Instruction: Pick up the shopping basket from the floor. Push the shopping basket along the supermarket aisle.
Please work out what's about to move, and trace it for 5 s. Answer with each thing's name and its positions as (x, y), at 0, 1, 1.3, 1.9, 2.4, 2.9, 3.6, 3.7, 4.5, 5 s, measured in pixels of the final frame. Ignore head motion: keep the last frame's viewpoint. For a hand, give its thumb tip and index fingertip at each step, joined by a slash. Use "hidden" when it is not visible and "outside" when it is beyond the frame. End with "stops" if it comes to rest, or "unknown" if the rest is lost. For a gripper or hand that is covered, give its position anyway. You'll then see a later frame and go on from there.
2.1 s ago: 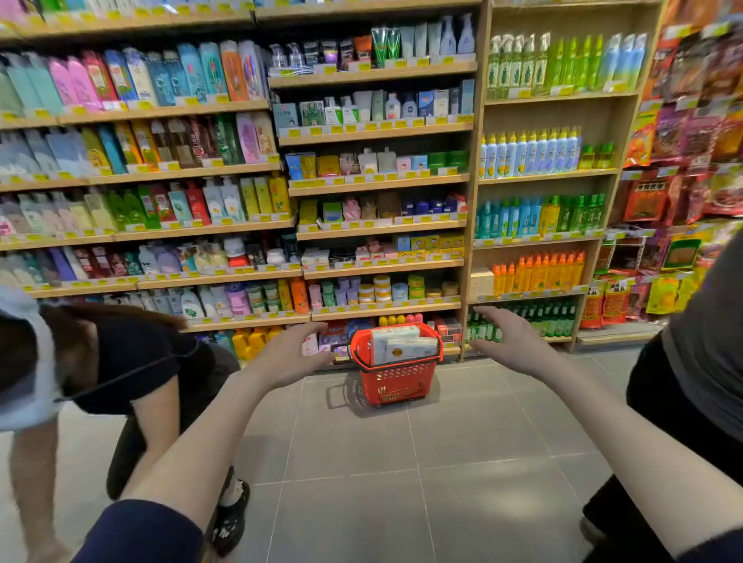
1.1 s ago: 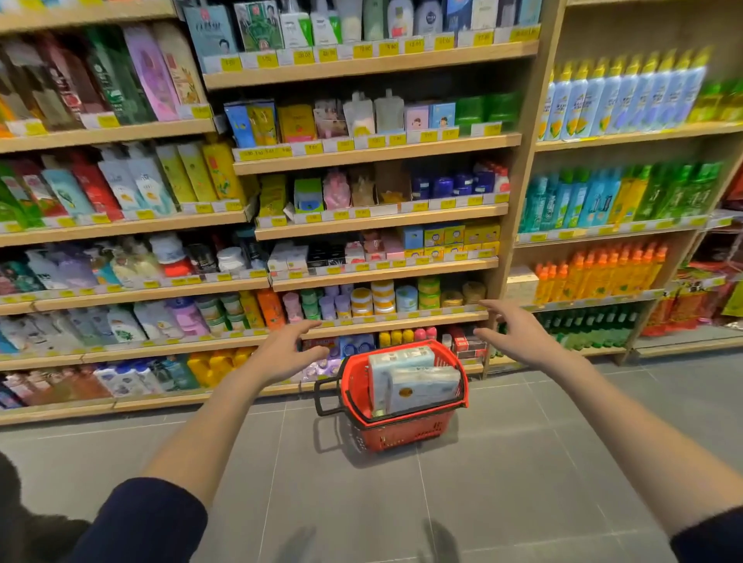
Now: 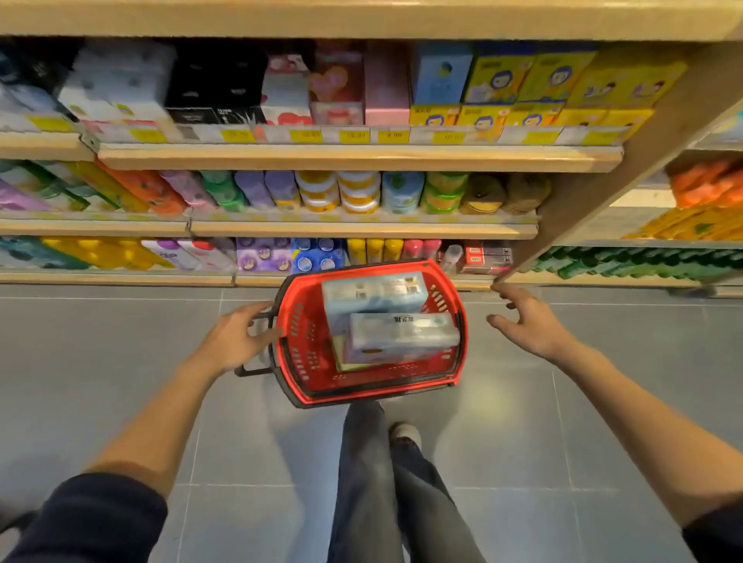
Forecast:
red shopping basket: (369, 333) (370, 343) (369, 346) (341, 359) (175, 380) outside outside outside outside outside
light blue tissue pack: (402, 337) (404, 335) (401, 331) (377, 334) (192, 378) outside outside outside outside outside
light blue tissue pack: (371, 297) (373, 295) (370, 292) (330, 279) (54, 275) outside outside outside hidden hidden
left hand: (282, 331)/(277, 304) (301, 339)/(283, 312) (298, 334)/(278, 309) (211, 353)/(181, 327) outside unknown
right hand: (490, 319)/(494, 287) (434, 314)/(450, 294) (436, 314)/(449, 294) (434, 301)/(445, 268) (274, 240)/(299, 161) outside outside outside outside outside

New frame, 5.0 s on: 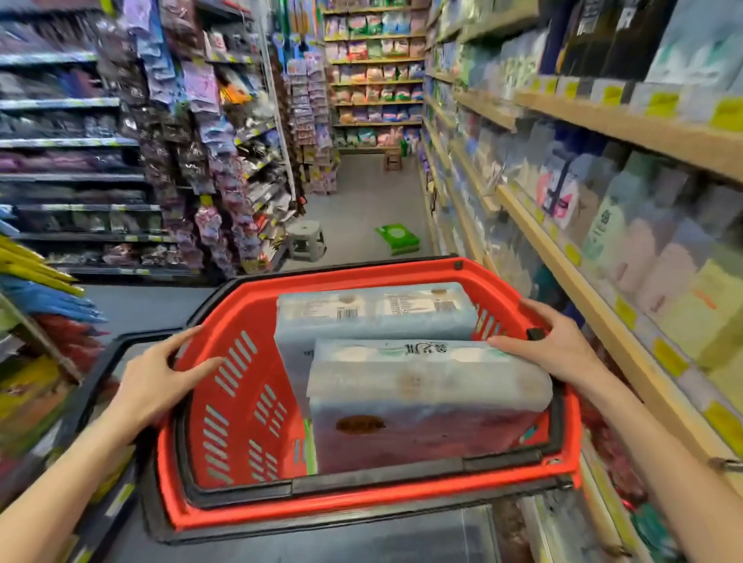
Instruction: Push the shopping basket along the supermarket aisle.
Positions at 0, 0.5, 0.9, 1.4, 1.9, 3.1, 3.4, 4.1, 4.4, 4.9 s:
red shopping basket: (369, 395) (334, 294) (333, 251) (333, 214) (327, 194) (360, 183) (372, 191) (399, 235) (408, 256) (412, 265)
light blue tissue pack: (425, 404) (358, 269) (353, 225) (349, 188) (335, 170) (356, 162) (366, 170) (403, 218) (413, 242) (417, 252)
light blue tissue pack: (371, 320) (327, 215) (332, 183) (330, 156) (325, 144) (363, 142) (376, 150) (416, 198) (426, 222) (429, 232)
left hand: (226, 361)/(208, 326) (243, 242)/(230, 226) (269, 201)/(258, 190) (281, 171)/(272, 166) (286, 151)/(282, 147) (348, 140)/(351, 138) (368, 147)/(374, 146) (409, 198)/(416, 197) (418, 221)/(425, 222) (422, 230)/(428, 227)
right hand: (489, 342)/(512, 296) (392, 229)/(419, 218) (380, 195)/(399, 187) (378, 163)/(383, 158) (367, 153)/(372, 152) (378, 161)/(386, 161) (382, 172)/(389, 172) (410, 217)/(417, 219) (418, 239)/(425, 242) (421, 254)/(430, 255)

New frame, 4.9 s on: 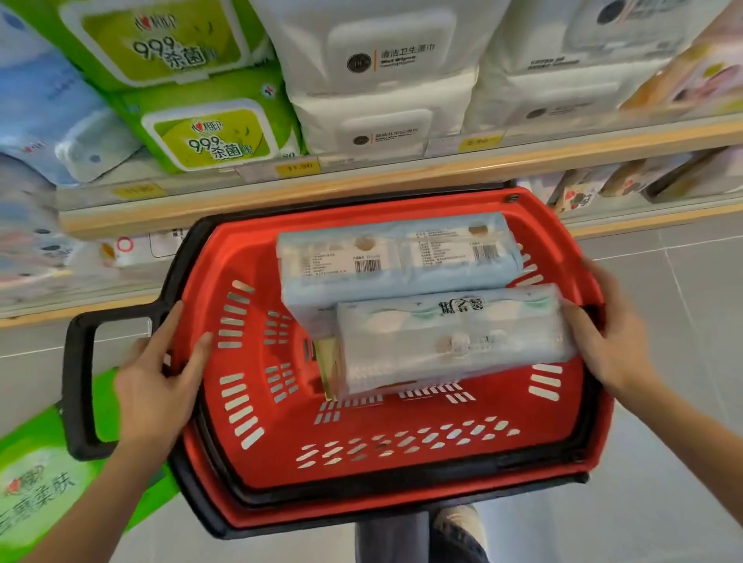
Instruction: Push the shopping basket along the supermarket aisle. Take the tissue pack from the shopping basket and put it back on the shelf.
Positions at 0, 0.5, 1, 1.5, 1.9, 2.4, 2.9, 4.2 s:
light blue tissue pack: (450, 341) (464, 354) (445, 360) (434, 358) (437, 365) hidden hidden hidden
left hand: (210, 335)/(174, 299) (236, 355)/(187, 305) (385, 442)/(382, 324) (386, 409)/(394, 314) (353, 450)/(372, 308) unknown
right hand: (569, 301)/(579, 254) (564, 311)/(587, 268) (519, 409)/(503, 299) (515, 396)/(495, 308) (550, 423)/(523, 292) unknown

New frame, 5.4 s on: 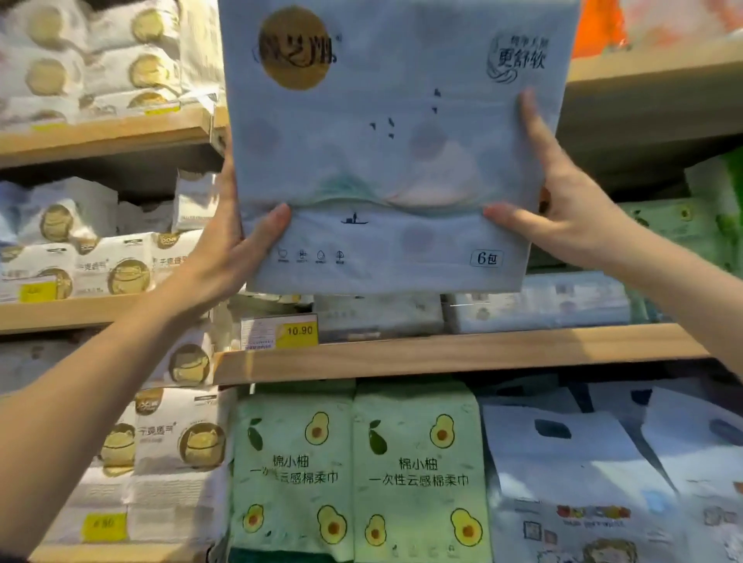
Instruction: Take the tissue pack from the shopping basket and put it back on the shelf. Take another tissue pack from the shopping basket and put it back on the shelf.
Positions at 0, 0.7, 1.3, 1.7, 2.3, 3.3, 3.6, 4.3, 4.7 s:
light blue tissue pack: (392, 139) (357, 244) (365, 257) (364, 263) (364, 261) (366, 259) (366, 259) (366, 259) hidden
left hand: (289, 200)/(254, 146) (302, 286)/(264, 211) (322, 304)/(288, 221) (324, 305)/(292, 228) (321, 305)/(290, 229) (317, 291)/(307, 255) (308, 346)/(300, 292) outside unknown
right hand: (484, 202)/(522, 84) (429, 276)/(441, 198) (431, 294)/(436, 202) (429, 295)/(429, 213) (429, 294)/(429, 213) (452, 283)/(456, 233) (495, 322)/(491, 254) unknown

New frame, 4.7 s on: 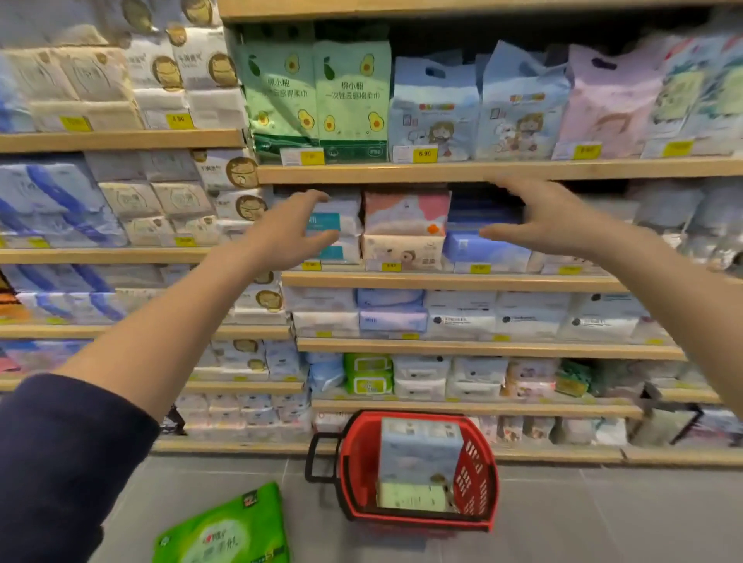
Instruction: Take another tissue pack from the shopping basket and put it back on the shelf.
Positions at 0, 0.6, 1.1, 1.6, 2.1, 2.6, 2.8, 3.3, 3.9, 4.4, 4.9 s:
light blue tissue pack: (419, 452) (419, 452) (419, 452) (419, 452) (419, 452) (416, 439) (418, 453) (422, 485) (422, 488) (423, 447) (434, 356)
left hand: (341, 229)/(327, 192) (391, 411)/(372, 371) (388, 415)/(377, 388) (388, 447)/(379, 426) (390, 467)/(379, 442) (400, 441)/(379, 411) (402, 439)/(385, 424) (400, 463)/(388, 458) (402, 475)/(387, 458) (399, 443)/(383, 418) (403, 361)/(382, 316)
right hand: (479, 228)/(484, 170) (531, 399)/(526, 343) (485, 415)/(487, 375) (450, 443)/(457, 419) (443, 457)/(455, 432) (440, 454)/(446, 422) (436, 451)/(447, 435) (446, 482)/(447, 467) (440, 478)/(443, 458) (440, 437)/(448, 415) (461, 372)/(482, 323)

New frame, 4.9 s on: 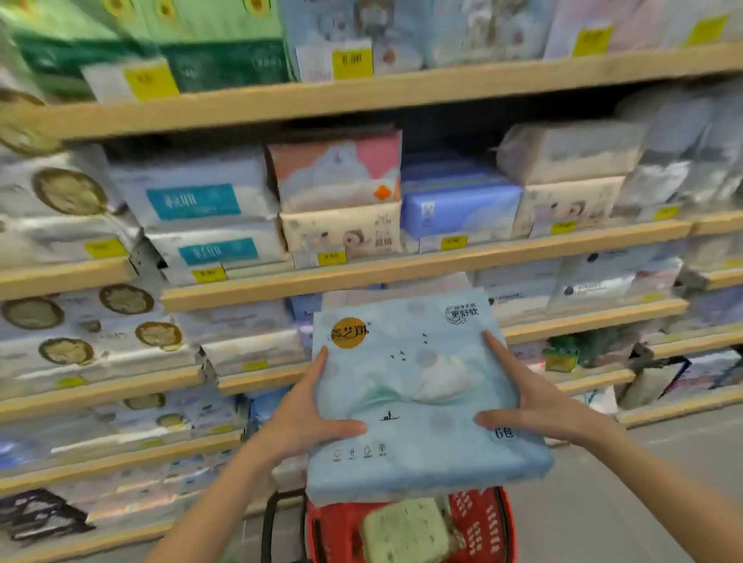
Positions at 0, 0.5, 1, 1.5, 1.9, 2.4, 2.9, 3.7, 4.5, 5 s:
light blue tissue pack: (418, 392) outside hidden hidden hidden outside outside outside outside outside
left hand: (373, 429)/(328, 342) (389, 47)/outside unknown
right hand: (470, 421)/(481, 329) (733, 19)/outside unknown

